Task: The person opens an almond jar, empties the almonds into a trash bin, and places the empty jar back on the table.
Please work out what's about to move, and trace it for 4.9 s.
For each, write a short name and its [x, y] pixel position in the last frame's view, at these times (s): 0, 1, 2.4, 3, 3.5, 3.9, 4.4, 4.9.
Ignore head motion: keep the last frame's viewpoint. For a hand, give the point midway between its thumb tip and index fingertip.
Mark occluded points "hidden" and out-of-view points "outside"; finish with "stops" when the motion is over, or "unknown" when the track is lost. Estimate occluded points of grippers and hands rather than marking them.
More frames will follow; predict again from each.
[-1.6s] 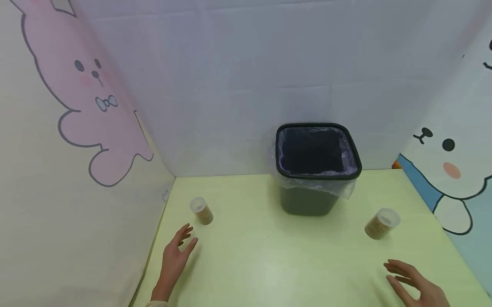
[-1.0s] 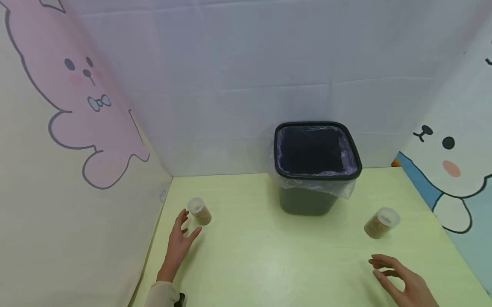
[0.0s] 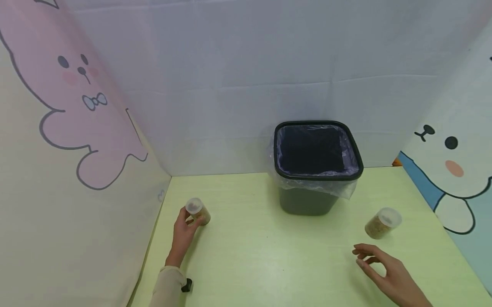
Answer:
clear plastic almond jar: [198, 212] [219, 220] [275, 255] [278, 255] [278, 251] [280, 251] [278, 255] [278, 258]
clear round jar lid: [194, 206] [216, 212] [285, 251] [291, 251] [292, 246] [296, 247] [294, 252] [293, 255]
left hand: [197, 211] [218, 218] [280, 257] [283, 255] [283, 251] [287, 253] [285, 256] [283, 257]
right hand: [352, 253] [340, 246] [289, 250] [284, 249] [285, 245] [288, 248] [284, 253] [287, 257]

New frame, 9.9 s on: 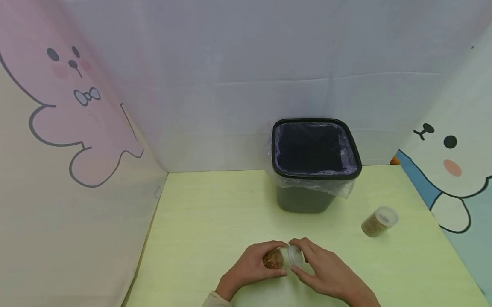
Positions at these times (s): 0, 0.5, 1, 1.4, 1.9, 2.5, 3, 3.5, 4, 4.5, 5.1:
clear plastic almond jar: [281, 258] [280, 257] [279, 256] [278, 256] [277, 255] [272, 251] [270, 243] [268, 231] [267, 213] [271, 197] [272, 177]
clear round jar lid: [295, 257] [296, 257] [294, 256] [298, 254] [303, 263] [302, 269] stops
left hand: [286, 261] [286, 261] [284, 260] [284, 258] [283, 259] [277, 252] [274, 243] [272, 232] [271, 214] [275, 199] [276, 177]
right hand: [289, 258] [290, 261] [292, 259] [293, 255] [297, 265] [301, 275] [302, 274] [297, 269] [306, 259] [320, 235] [354, 197]

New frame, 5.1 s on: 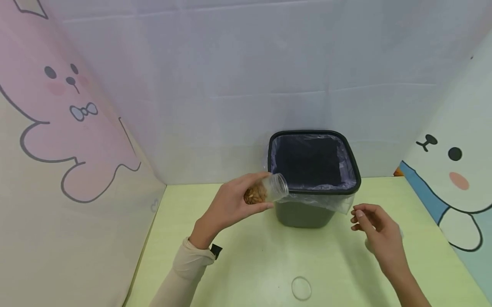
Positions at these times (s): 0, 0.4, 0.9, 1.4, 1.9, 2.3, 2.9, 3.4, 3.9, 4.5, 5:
clear plastic almond jar: [266, 190] [271, 174] [279, 161] [284, 157] [282, 157] [283, 157] [283, 158] [284, 157] [286, 157] [284, 159] [286, 161]
left hand: [270, 190] [275, 175] [284, 163] [288, 157] [285, 155] [283, 156] [280, 155] [280, 153] [282, 153] [286, 159] [285, 163]
right hand: [353, 211] [362, 181] [360, 167] [356, 164] stops

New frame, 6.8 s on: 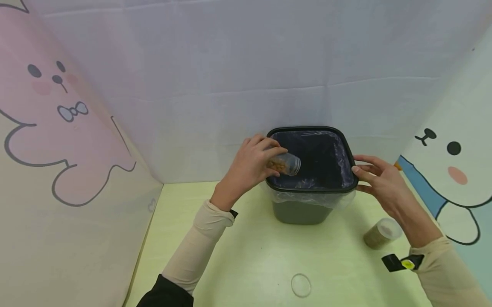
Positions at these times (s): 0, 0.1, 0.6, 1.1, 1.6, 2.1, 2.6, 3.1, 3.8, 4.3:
clear plastic almond jar: [282, 163] [282, 163] [285, 165] [290, 165] [293, 165] [296, 164] [299, 164] [304, 166] [299, 166] [294, 170]
left hand: [281, 164] [282, 163] [284, 165] [288, 165] [290, 163] [293, 158] [298, 158] [302, 167] [296, 163] [283, 159]

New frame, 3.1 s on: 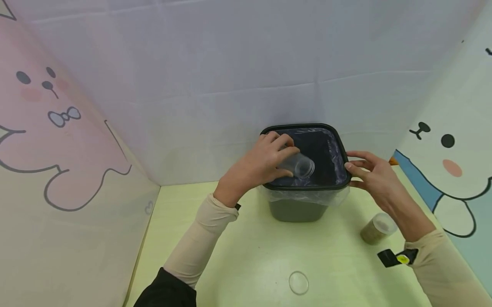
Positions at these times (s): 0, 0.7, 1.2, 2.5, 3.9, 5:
clear plastic almond jar: [296, 164] [291, 164] [286, 168] [274, 172] [265, 173] [247, 176]
left hand: [294, 165] [288, 161] [274, 158] [273, 173] [259, 172] [246, 178]
right hand: [345, 159] [344, 159] [344, 159] [344, 159] [348, 162] [363, 186]

